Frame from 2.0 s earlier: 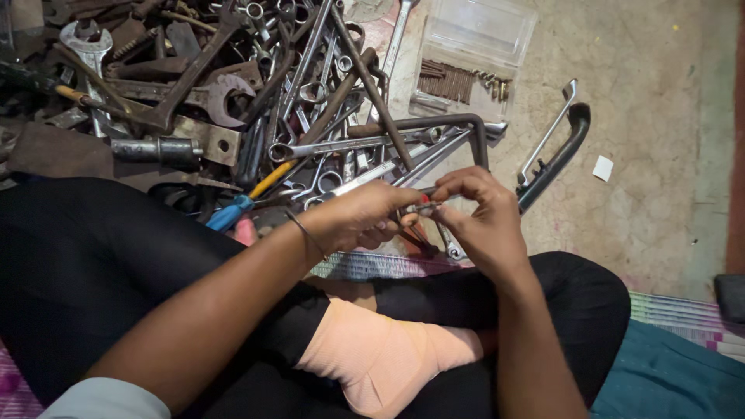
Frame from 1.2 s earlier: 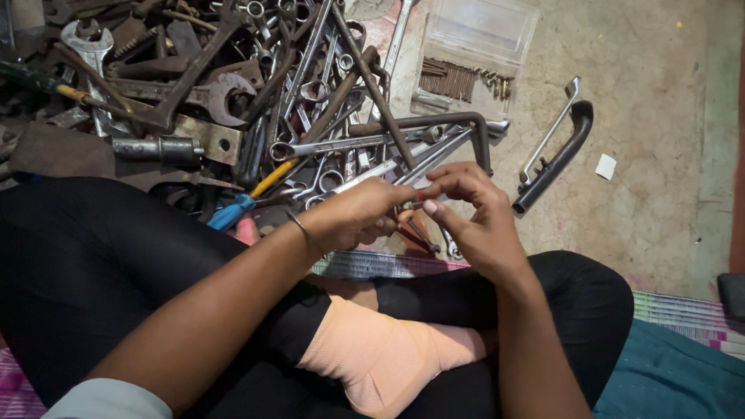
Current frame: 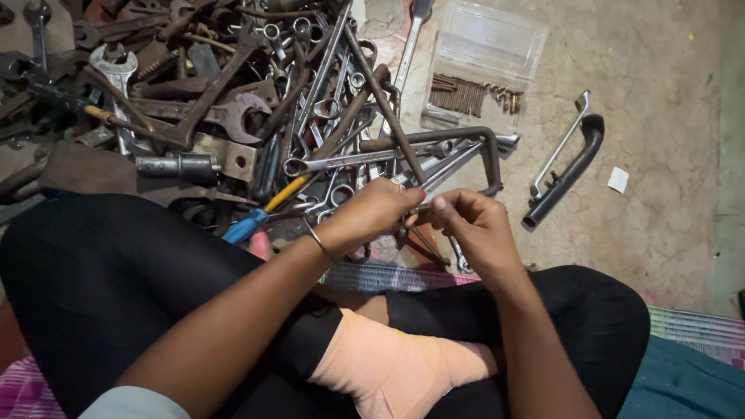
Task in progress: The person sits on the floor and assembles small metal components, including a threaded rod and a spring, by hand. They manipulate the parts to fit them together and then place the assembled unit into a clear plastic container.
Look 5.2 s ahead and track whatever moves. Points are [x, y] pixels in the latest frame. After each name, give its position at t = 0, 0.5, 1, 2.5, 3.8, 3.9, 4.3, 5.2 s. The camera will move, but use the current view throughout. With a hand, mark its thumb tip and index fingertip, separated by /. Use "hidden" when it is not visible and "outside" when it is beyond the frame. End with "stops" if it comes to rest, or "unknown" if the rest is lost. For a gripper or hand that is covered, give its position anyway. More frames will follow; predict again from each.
right hand: [435, 200]/[428, 207] [434, 209]/[433, 199] [427, 222]/[428, 203] [442, 218]/[438, 210] [449, 221]/[447, 206] [453, 225]/[451, 199] [459, 220]/[455, 208] [440, 212]/[434, 208]

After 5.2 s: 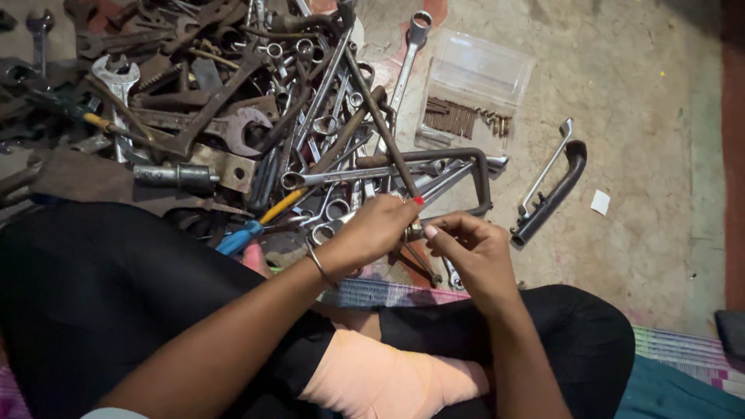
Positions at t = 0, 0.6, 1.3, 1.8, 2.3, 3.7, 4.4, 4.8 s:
right hand: [435, 231]/[430, 228] [420, 239]/[419, 235] [424, 242]/[422, 235] [423, 247]/[423, 237] [424, 248]/[424, 243] [423, 237]/[422, 238] [422, 235]/[421, 234] [419, 231]/[419, 237]

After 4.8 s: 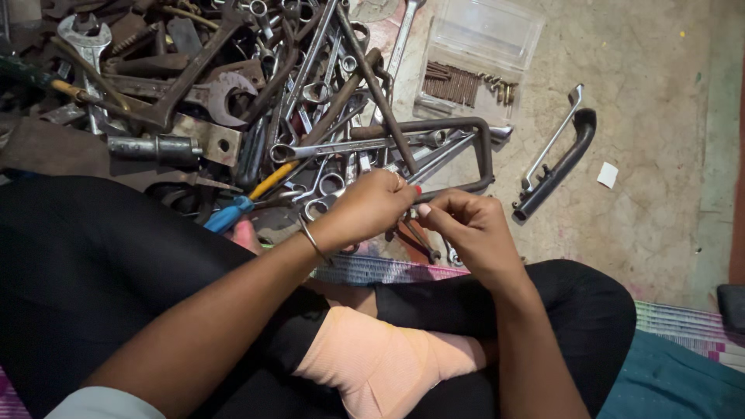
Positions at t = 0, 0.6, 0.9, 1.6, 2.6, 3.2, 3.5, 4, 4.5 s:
threaded metal rod with nuts: [412, 212] [413, 215] [412, 216] [410, 209] [444, 185] [426, 189] [436, 186] [434, 192] [440, 183]
left hand: [416, 189]/[402, 215] [417, 191]/[401, 216] [416, 193]/[403, 217] [425, 172]/[410, 206] [423, 169]/[428, 155] [410, 148]/[389, 188] [415, 159]/[404, 159] [414, 156]/[398, 184] [411, 154]/[405, 167]
right hand: [422, 212]/[422, 219] [424, 223]/[423, 211] [424, 218]/[422, 214] [429, 209]/[421, 211] [468, 197]/[452, 205] [452, 207]/[443, 206] [460, 204]/[447, 210] [459, 211]/[449, 207] [466, 204]/[455, 209]

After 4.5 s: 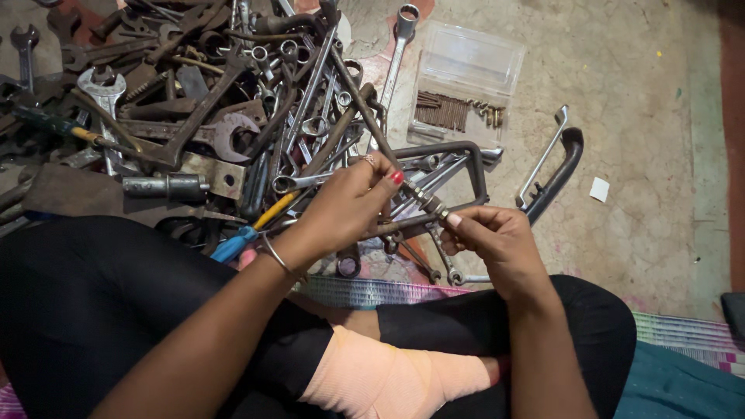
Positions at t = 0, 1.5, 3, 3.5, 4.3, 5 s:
threaded metal rod with nuts: [428, 203] [403, 202] [395, 198] [394, 218] [418, 220] [393, 206]
left hand: [397, 177]/[393, 189] [386, 164]/[407, 172] [377, 159]/[399, 171] [406, 172]/[429, 168] [402, 178]/[418, 196] [379, 187]/[395, 174]
right hand: [455, 220]/[446, 226] [419, 228]/[427, 232] [413, 234]/[409, 236] [384, 254]/[395, 255] [455, 215]/[452, 213] [436, 218]/[430, 213]

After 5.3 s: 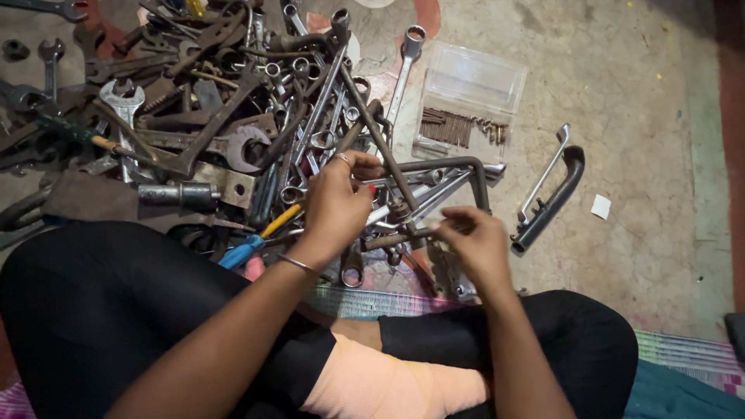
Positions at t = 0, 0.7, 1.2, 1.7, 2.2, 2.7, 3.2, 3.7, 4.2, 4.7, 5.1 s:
threaded metal rod with nuts: [402, 214] [402, 209] [412, 225] [421, 240] stops
left hand: [366, 185]/[375, 166] [397, 181]/[409, 173] [417, 196]/[435, 197] [418, 208]/[418, 212] [418, 205]/[421, 198] [417, 202]/[419, 204] [421, 202]/[418, 195] [417, 204]/[423, 202] [418, 200]/[408, 204] [416, 208]/[422, 201] [416, 207]/[422, 198]
right hand: [434, 224]/[441, 213] [412, 231]/[419, 223] [416, 216]/[403, 201] [419, 224]/[410, 219] [427, 222]/[414, 215] stops

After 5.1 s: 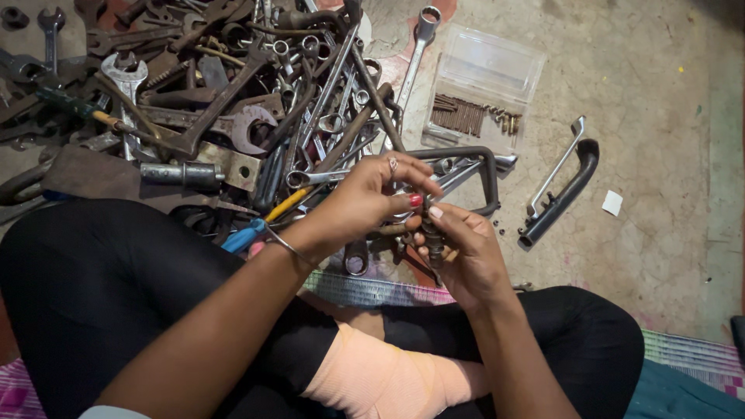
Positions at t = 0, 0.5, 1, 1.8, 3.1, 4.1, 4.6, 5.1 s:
left hand: [427, 202]/[433, 193] [427, 198]/[419, 199] [429, 200]/[421, 200] [426, 195]/[416, 199] [425, 197]/[425, 195] [426, 201]/[418, 199] [425, 198]/[420, 193] [426, 201]/[430, 198]

